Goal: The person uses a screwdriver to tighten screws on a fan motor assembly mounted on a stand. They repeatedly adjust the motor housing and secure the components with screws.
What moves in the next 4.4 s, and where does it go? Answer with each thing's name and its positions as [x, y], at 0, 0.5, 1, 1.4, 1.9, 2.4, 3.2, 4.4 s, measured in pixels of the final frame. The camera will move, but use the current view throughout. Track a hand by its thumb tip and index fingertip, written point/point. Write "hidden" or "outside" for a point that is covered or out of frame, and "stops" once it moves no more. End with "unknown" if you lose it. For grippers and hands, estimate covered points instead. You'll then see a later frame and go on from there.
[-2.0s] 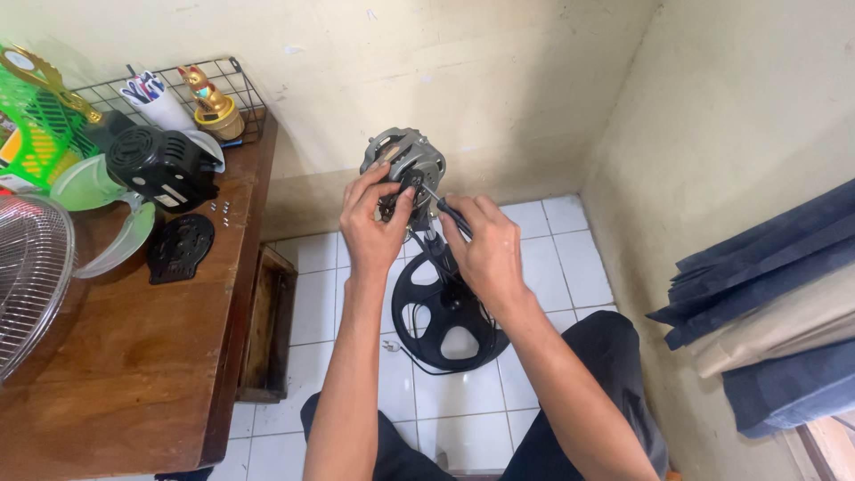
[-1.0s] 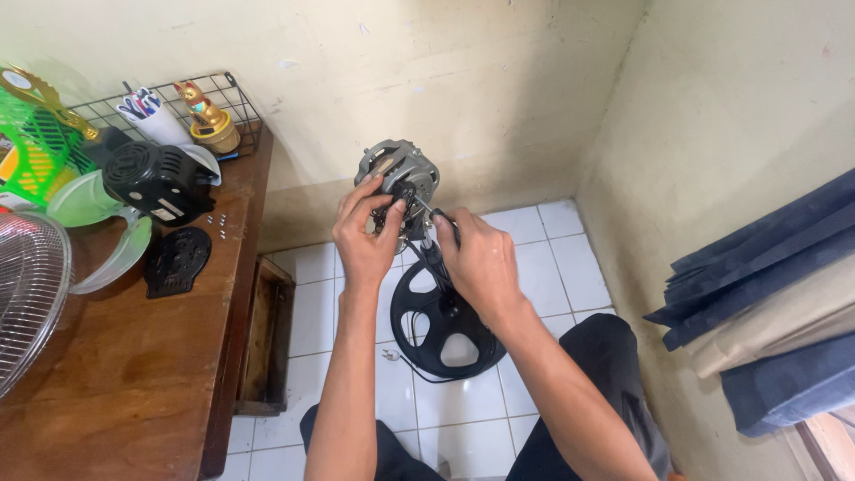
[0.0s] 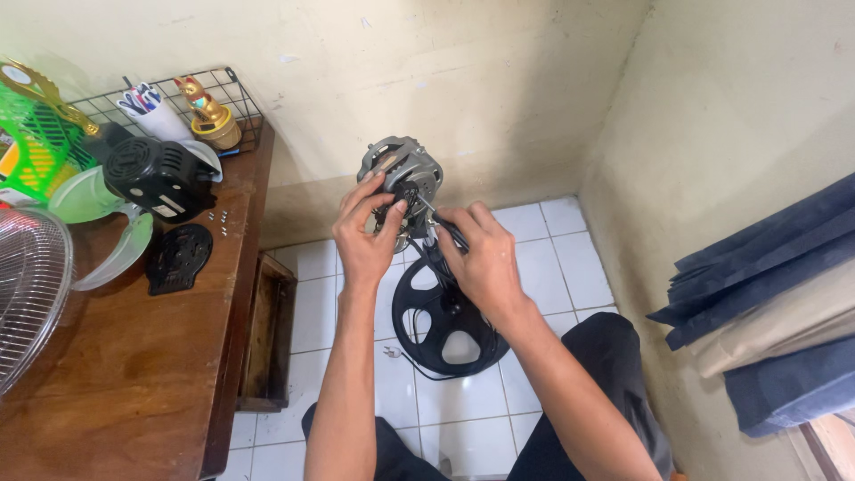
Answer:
black-handled screwdriver: [445, 223] [443, 220] [443, 220] [443, 222] [446, 221] [445, 228] [434, 267] [422, 280]
small black capacitor: [399, 195] [399, 198] [399, 197] [398, 198] [401, 200] [402, 208] [388, 244] [383, 257]
left hand: [400, 205]/[394, 199] [400, 206]/[394, 201] [398, 206]/[393, 200] [398, 207]/[392, 201] [400, 208]/[394, 201] [401, 213]/[396, 205] [387, 258]/[377, 236] [393, 266]/[390, 247]
right hand: [438, 229]/[442, 212] [438, 227]/[448, 216] [442, 222]/[451, 228] [439, 232]/[443, 215] [440, 227]/[449, 219] [441, 228]/[449, 220] [435, 280]/[437, 256] [419, 289]/[404, 254]

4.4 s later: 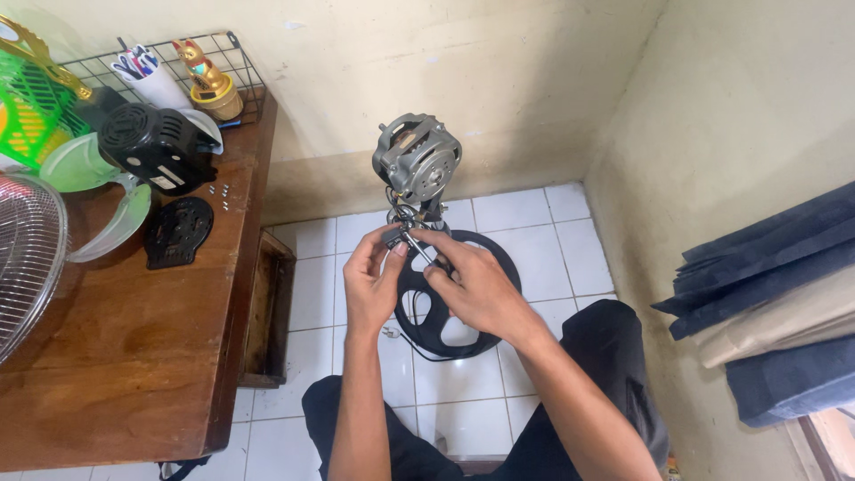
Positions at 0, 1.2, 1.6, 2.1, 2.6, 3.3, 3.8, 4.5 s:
black-handled screwdriver: [436, 263] [438, 272] [439, 268] [511, 311] [521, 322] [496, 331] [476, 329] [474, 335]
small black capacitor: [393, 238] [399, 238] [390, 238] [376, 246] [437, 235] [449, 223] stops
small silver screw: hidden hidden hidden [485, 248] [501, 262] [481, 277] [464, 292] [469, 300]
left hand: [403, 247]/[400, 227] [412, 242]/[410, 228] [399, 243]/[401, 225] [367, 250]/[380, 241] [447, 249]/[432, 226] [449, 260]/[432, 238] [484, 360]/[467, 322] [486, 362]/[472, 323]
right hand: [433, 273]/[417, 236] [435, 275]/[420, 232] [442, 278]/[422, 235] [511, 297]/[490, 252] [522, 310]/[504, 263] [496, 329]/[484, 279] [482, 345]/[470, 295] [476, 333]/[476, 303]

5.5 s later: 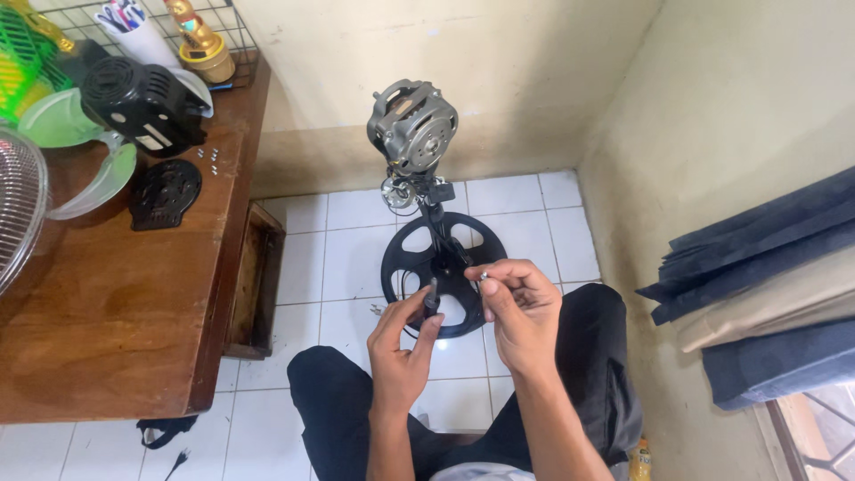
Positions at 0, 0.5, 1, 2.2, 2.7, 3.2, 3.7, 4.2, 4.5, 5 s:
black-handled screwdriver: [432, 301] [411, 311] [445, 335] [414, 307] [316, 292] [164, 222] [151, 196] [151, 191] [149, 190] [137, 194]
small silver screw: [484, 277] [467, 302] [467, 310] [461, 319] [432, 283] [295, 222] [210, 156] stops
left hand: [439, 317]/[428, 291] [451, 316]/[442, 302] [471, 319]/[461, 306] [449, 320]/[448, 316] [356, 290]/[359, 294] [207, 220]/[206, 224] [197, 203]/[192, 208] [199, 204]/[193, 202] [198, 205]/[192, 201] [186, 208]/[173, 196]
right hand: [486, 283]/[488, 274] [475, 305]/[470, 301] [476, 309]/[474, 309] [463, 325]/[465, 315] [435, 292]/[441, 283] [306, 228]/[299, 221] [215, 157]/[213, 152] [209, 141]/[195, 127] [210, 142]/[194, 130] [229, 151]/[214, 136]

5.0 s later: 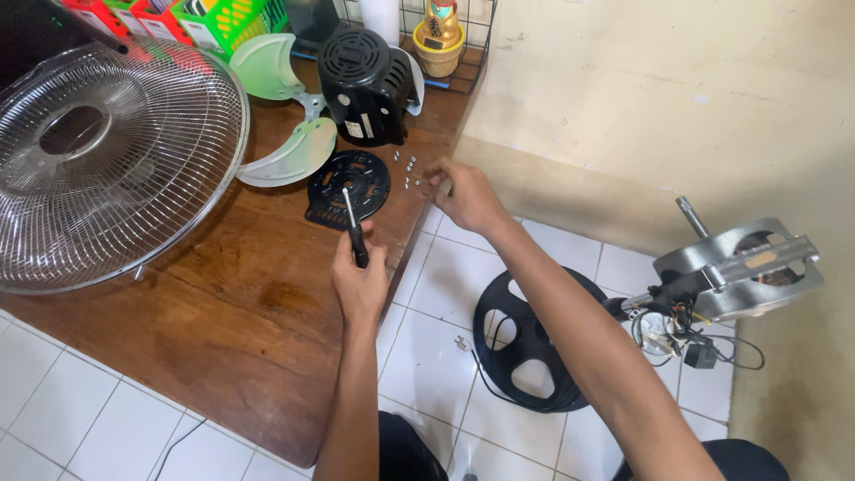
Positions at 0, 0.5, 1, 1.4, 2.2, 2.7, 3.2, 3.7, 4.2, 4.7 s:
black-handled screwdriver: [354, 230] [348, 230] [353, 231] [361, 245] [359, 247] [359, 246] [359, 256] [358, 268] stops
metal fan motor on stand: [739, 270] [739, 270] [739, 270] [739, 270] [739, 270] [739, 270] [739, 270] [739, 270] [726, 277] [719, 281]
left hand: [380, 246]/[370, 226] [352, 245]/[366, 226] [361, 247]/[356, 235] [370, 265]/[357, 252] [361, 268]/[351, 253] [361, 265]/[347, 251] [373, 281]/[349, 260] [582, 371]/[565, 329] [769, 357]/[759, 288] [725, 326]/[760, 286]
right hand: [439, 193]/[430, 171] [422, 259]/[421, 236] [420, 316]/[416, 293] [441, 318]/[436, 296] [395, 302]/[370, 253] [397, 303]/[371, 255] [408, 327]/[389, 269] [740, 450]/[760, 408] [817, 335]/[844, 276] [787, 345]/[814, 294]

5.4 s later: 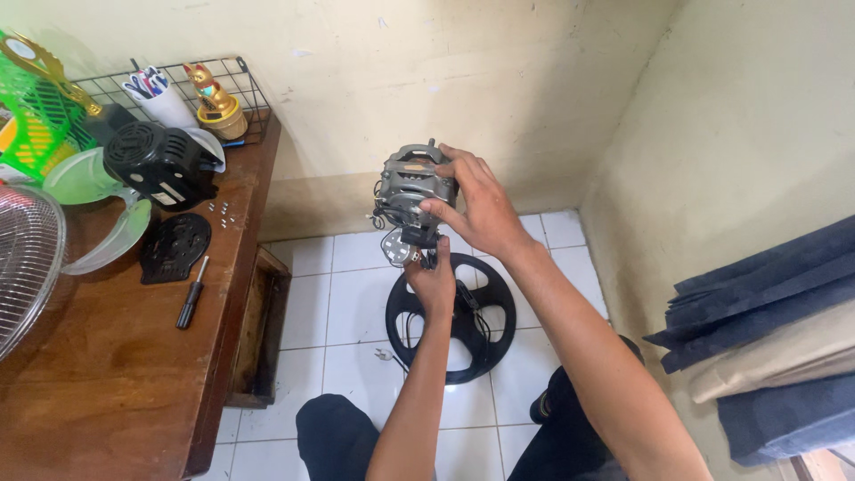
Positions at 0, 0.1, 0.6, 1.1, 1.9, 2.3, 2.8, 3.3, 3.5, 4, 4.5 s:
left hand: [444, 240]/[422, 238] [443, 239]/[426, 233] [422, 238]/[415, 231] [395, 227]/[409, 213] [427, 198]/[435, 195] [428, 216]/[444, 213] [432, 212]/[444, 214] [424, 213]/[434, 205] [428, 212]/[439, 204] [412, 233]/[405, 218] [400, 282]/[377, 249]
right hand: [420, 204]/[438, 167] [421, 204]/[438, 167] [416, 199]/[413, 159] [411, 191]/[420, 159] [429, 195]/[438, 166] [433, 193]/[439, 169] [442, 195]/[437, 167] [438, 193]/[438, 164] [438, 193]/[438, 164] [443, 188]/[438, 164] [451, 253]/[458, 198]

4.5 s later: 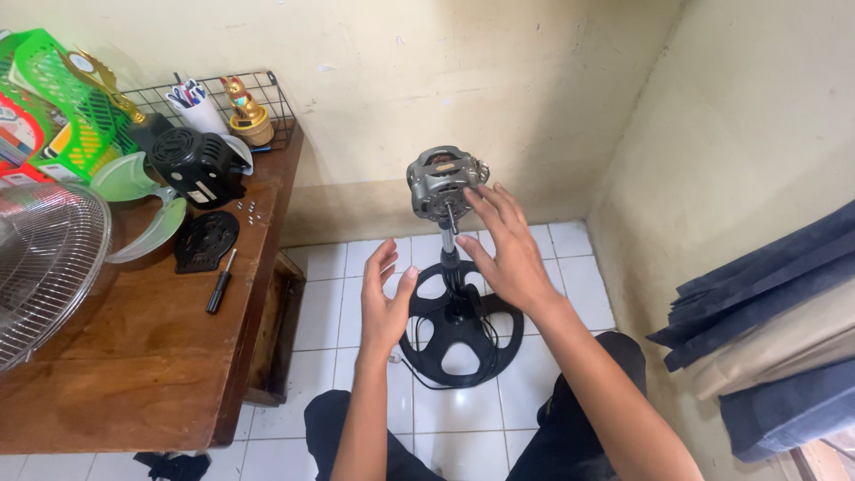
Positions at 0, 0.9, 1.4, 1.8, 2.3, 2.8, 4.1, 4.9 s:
black-handled screwdriver: [223, 281] [223, 281] [223, 281] [207, 270] [231, 292] [361, 290] [480, 215] [481, 217]
left hand: [413, 269]/[393, 241] [321, 312]/[292, 286] [230, 303]/[201, 288] [213, 291]/[195, 282] [222, 313]/[210, 300] [353, 321]/[353, 307] [456, 140]/[451, 131] [448, 157]/[452, 156]
right hand: [460, 240]/[467, 190] [359, 308]/[351, 264] [260, 310]/[250, 277] [236, 313]/[229, 283] [250, 312]/[250, 280] [363, 314]/[359, 300] [483, 240]/[487, 199] [485, 236]/[479, 202]

